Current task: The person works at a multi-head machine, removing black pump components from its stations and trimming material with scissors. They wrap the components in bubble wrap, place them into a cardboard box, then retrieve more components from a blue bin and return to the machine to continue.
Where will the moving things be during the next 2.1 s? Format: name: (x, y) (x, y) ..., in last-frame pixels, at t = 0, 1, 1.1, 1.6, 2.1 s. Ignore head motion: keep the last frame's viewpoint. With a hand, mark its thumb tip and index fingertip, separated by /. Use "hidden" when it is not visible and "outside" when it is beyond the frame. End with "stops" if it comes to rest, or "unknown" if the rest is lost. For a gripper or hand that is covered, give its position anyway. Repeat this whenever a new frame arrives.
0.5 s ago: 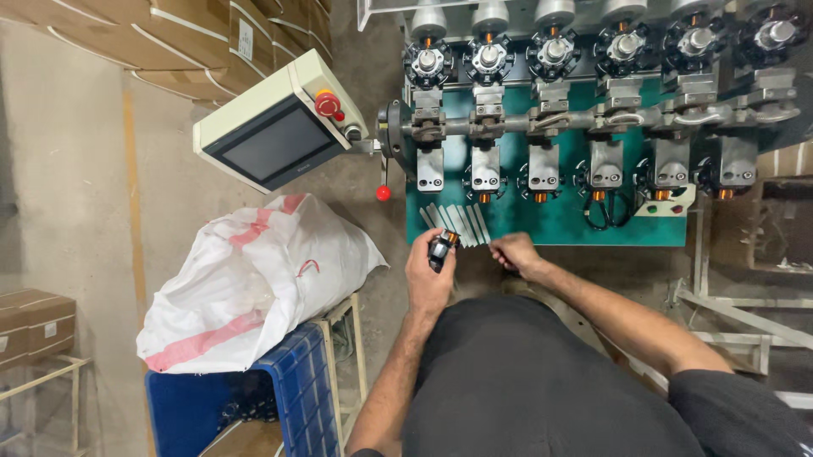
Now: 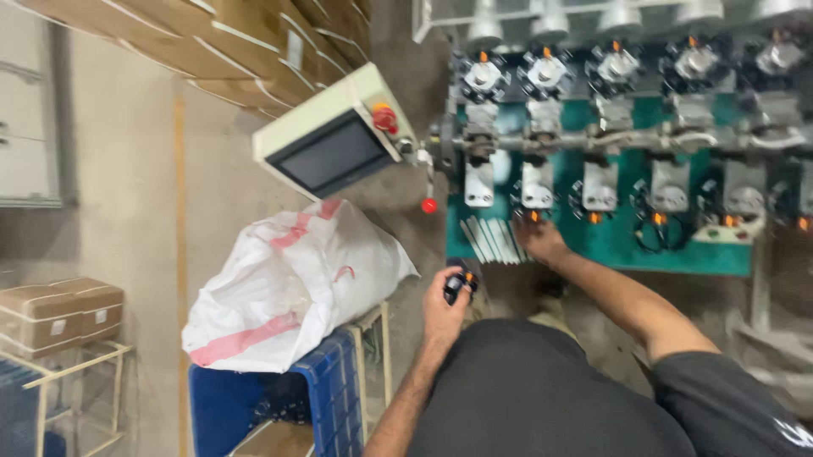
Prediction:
black pump component with copper coil: (457, 284) (510, 267) (519, 267) (527, 266) (531, 266)
small white strip: hidden (521, 208) (518, 230) (541, 250) (542, 256)
left hand: (466, 286)/(458, 270) (518, 281)/(506, 252) (521, 275)/(511, 251) (527, 265)/(534, 243) (537, 271)/(534, 238)
right hand: (519, 234)/(524, 230) (532, 214)/(532, 223) (531, 226)/(536, 235) (564, 248)/(568, 252) (568, 276)/(557, 245)

